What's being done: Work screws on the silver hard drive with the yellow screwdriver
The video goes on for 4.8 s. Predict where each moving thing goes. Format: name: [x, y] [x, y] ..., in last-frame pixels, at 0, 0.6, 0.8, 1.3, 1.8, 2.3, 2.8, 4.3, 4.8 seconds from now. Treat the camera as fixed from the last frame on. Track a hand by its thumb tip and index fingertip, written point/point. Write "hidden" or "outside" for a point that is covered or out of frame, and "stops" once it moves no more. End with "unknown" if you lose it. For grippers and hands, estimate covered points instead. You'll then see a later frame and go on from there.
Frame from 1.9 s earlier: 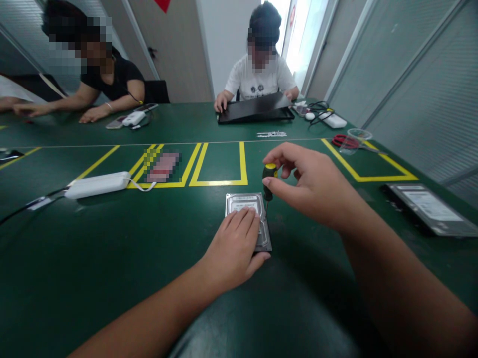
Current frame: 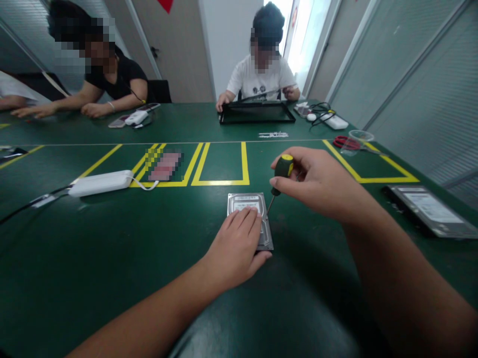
yellow and dark green screwdriver: [278, 185] [282, 175] [281, 176] [300, 214] [304, 208] [304, 202] stops
right hand: [274, 181]/[277, 175] [277, 173]/[278, 167] [276, 176]/[274, 168] [298, 209]/[286, 200] [310, 217]/[296, 210] [311, 220]/[295, 210] [313, 219]/[293, 208] [404, 213]/[399, 209] [406, 212]/[405, 213]

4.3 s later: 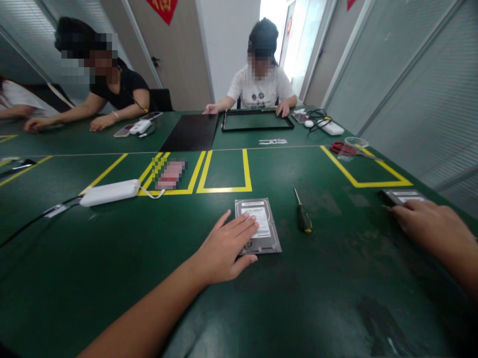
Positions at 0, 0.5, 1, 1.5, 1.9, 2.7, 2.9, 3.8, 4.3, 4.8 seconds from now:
left hand: [255, 258]/[261, 227] [254, 258]/[262, 227] [254, 259]/[263, 227] [255, 262]/[261, 227] [250, 239]/[255, 232] [251, 243]/[259, 242] [251, 243]/[258, 241] [253, 241]/[259, 240] [253, 241]/[256, 243] [244, 247]/[245, 248]
right hand: [397, 217]/[392, 213] [399, 215]/[399, 217] [385, 207]/[388, 208] [276, 227]/[274, 235] [262, 230]/[261, 237] [259, 238]/[258, 244] [259, 237]/[259, 245] [259, 238]/[260, 245] [258, 241]/[258, 247] [260, 243]/[260, 248]

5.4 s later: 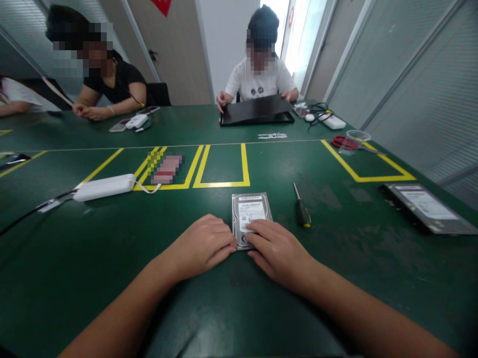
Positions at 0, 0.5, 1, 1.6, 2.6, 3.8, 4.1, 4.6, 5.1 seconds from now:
yellow and dark green screwdriver: [301, 207] [301, 207] [301, 207] [301, 207] [302, 207] [296, 194] [268, 195] [242, 213] [233, 220]
left hand: [235, 249]/[233, 251] [234, 251]/[233, 252] [235, 251]/[232, 253] [232, 253]/[232, 257] [240, 258]/[237, 243] [239, 254]/[243, 238] [239, 254]/[243, 238] [240, 252]/[235, 243] [236, 253]/[232, 246]
right hand: [251, 250]/[244, 239] [252, 250]/[244, 241] [251, 251]/[243, 242] [250, 254]/[243, 243] [293, 212]/[302, 207] [307, 176]/[307, 170] [274, 174]/[273, 166] [239, 199]/[239, 186] [230, 212]/[231, 202]

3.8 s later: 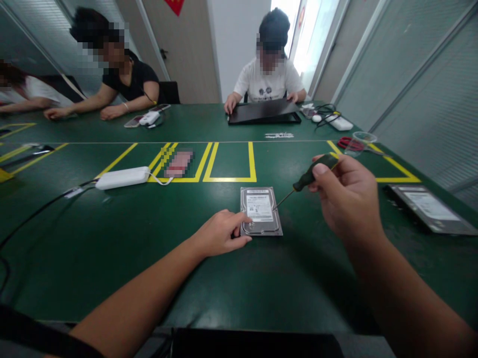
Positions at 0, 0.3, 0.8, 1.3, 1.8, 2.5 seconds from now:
yellow and dark green screwdriver: [302, 183] [280, 178] [260, 191] [250, 200] stops
left hand: [247, 239]/[252, 225] [247, 239]/[251, 225] [248, 238]/[244, 229] [245, 238]/[242, 231] stops
right hand: [313, 167]/[313, 163] [286, 161]/[285, 156] [258, 180]/[257, 171] [247, 194]/[247, 187] [246, 197]/[246, 191] [246, 196]/[247, 192]

